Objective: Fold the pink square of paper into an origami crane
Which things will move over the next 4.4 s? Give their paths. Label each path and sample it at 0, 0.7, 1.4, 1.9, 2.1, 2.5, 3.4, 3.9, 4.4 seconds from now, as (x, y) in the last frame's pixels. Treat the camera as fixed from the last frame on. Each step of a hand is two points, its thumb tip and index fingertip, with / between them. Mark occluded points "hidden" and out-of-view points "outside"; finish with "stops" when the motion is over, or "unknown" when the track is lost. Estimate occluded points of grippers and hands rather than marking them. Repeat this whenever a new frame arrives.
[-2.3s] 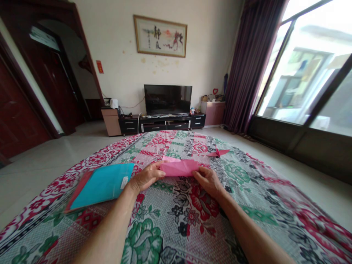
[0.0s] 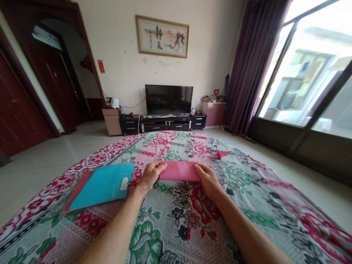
pink sheet of origami paper: (180, 171) (179, 172) (179, 173) (180, 177) stops
left hand: (168, 165)/(169, 166) (168, 165)/(168, 168) (168, 166)/(168, 170) (165, 170)/(166, 176) (165, 170)/(166, 175) (165, 171)/(165, 173) (169, 173)/(170, 177) (178, 177)/(172, 175) (175, 178)/(171, 175)
right hand: (195, 165)/(193, 169) (194, 166)/(193, 170) (194, 167)/(192, 170) (194, 171)/(192, 173) (194, 172)/(192, 175) (194, 172)/(193, 177) (191, 174)/(187, 176) (185, 176)/(188, 175) (184, 178)/(188, 176)

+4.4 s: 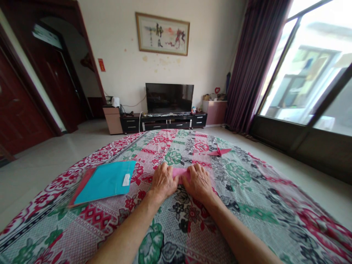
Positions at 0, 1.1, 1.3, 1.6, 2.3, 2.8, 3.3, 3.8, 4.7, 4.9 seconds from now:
pink sheet of origami paper: (180, 174) (180, 176) (180, 176) (180, 176) (181, 175) (181, 176) (180, 175) (181, 175) (179, 163) (179, 162)
left hand: (176, 175)/(172, 172) (169, 179)/(171, 171) (165, 179)/(171, 172) (162, 180)/(171, 172) (180, 180)/(171, 172) (170, 180)/(169, 173) (163, 173)/(165, 168) (173, 176)/(170, 169) (171, 162)/(168, 159) (170, 162)/(169, 160)
right hand: (184, 175)/(189, 172) (195, 178)/(191, 173) (196, 178)/(191, 173) (197, 179)/(191, 173) (187, 179)/(192, 174) (193, 181)/(192, 172) (197, 178)/(197, 169) (190, 180)/(196, 169) (188, 167)/(187, 159) (187, 168)/(185, 162)

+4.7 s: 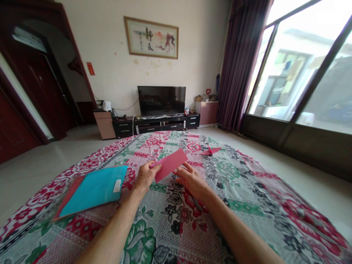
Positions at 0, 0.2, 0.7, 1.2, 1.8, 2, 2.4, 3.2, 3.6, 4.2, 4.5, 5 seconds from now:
pink sheet of origami paper: (171, 164) (171, 164) (172, 165) (177, 164) (172, 181) (172, 182) (172, 175) stops
left hand: (162, 164)/(160, 162) (162, 165)/(161, 163) (164, 166)/(162, 166) (166, 164)/(165, 159) (165, 178)/(171, 179) (165, 182)/(170, 182) (169, 182)/(169, 183) (168, 174)/(173, 174) stops
right hand: (179, 168)/(179, 160) (178, 169)/(176, 163) (176, 171)/(177, 169) (181, 167)/(179, 166) (183, 185)/(174, 183) (183, 188)/(176, 187) (181, 181)/(180, 185) (179, 175)/(177, 176) stops

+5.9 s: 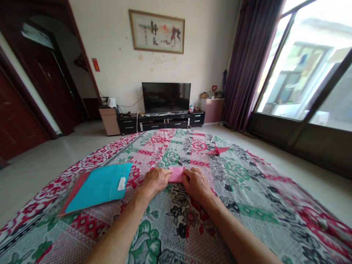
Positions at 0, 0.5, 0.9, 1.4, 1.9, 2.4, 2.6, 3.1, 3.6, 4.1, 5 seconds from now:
left hand: (170, 174)/(172, 177) (170, 173)/(172, 175) (176, 177)/(174, 174) (176, 177)/(173, 174) (174, 178)/(173, 173) (174, 179)/(170, 171) (174, 178)/(169, 167) (168, 166)/(170, 169) stops
right hand: (186, 176)/(184, 178) (186, 175)/(184, 178) (186, 176)/(184, 178) (186, 175)/(184, 178) (183, 172)/(186, 169) (183, 173)/(182, 166) (183, 174)/(180, 164) (179, 167)/(175, 163) (179, 166)/(176, 169) (182, 164)/(176, 167) (182, 164)/(177, 167)

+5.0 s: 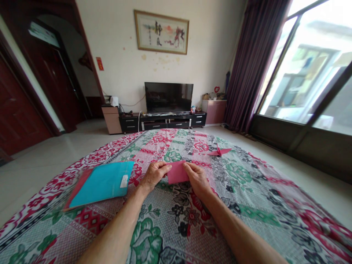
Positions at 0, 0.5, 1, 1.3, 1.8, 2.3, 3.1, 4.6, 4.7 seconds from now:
pink sheet of origami paper: (178, 173) (175, 178) (174, 180) (171, 175) (169, 172) (170, 170) (172, 168) (169, 165) (169, 165)
left hand: (172, 166)/(172, 170) (176, 166)/(176, 168) (177, 166)/(178, 167) (172, 161)/(172, 163) (169, 159)/(168, 160) (170, 157)/(170, 159) (170, 156)/(169, 157) (165, 153)/(164, 153) (165, 153)/(163, 153)
right hand: (184, 164)/(179, 167) (179, 168)/(174, 171) (178, 169)/(175, 173) (178, 167)/(177, 174) (178, 167)/(177, 172) (177, 168)/(175, 173) (175, 171)/(174, 176) (172, 176)/(171, 183) (172, 176)/(172, 183)

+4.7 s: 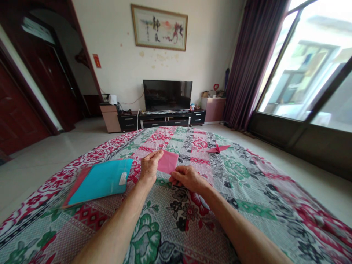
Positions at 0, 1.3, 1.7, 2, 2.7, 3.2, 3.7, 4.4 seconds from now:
pink sheet of origami paper: (167, 162) (173, 167) (175, 158) (178, 159) (181, 160) (179, 155) stops
left hand: (163, 151)/(162, 150) (171, 155)/(171, 153) (161, 153)/(163, 158) (171, 162)/(170, 155) (170, 160)/(169, 154) (170, 160)/(168, 164) (169, 159)/(166, 163) (167, 156)/(165, 161)
right hand: (171, 173)/(171, 180) (179, 163)/(176, 170) (184, 160)/(181, 157) (185, 159)/(183, 158) (190, 157)/(192, 156) (191, 157)/(194, 152) (190, 158)/(193, 150) (188, 160)/(192, 151)

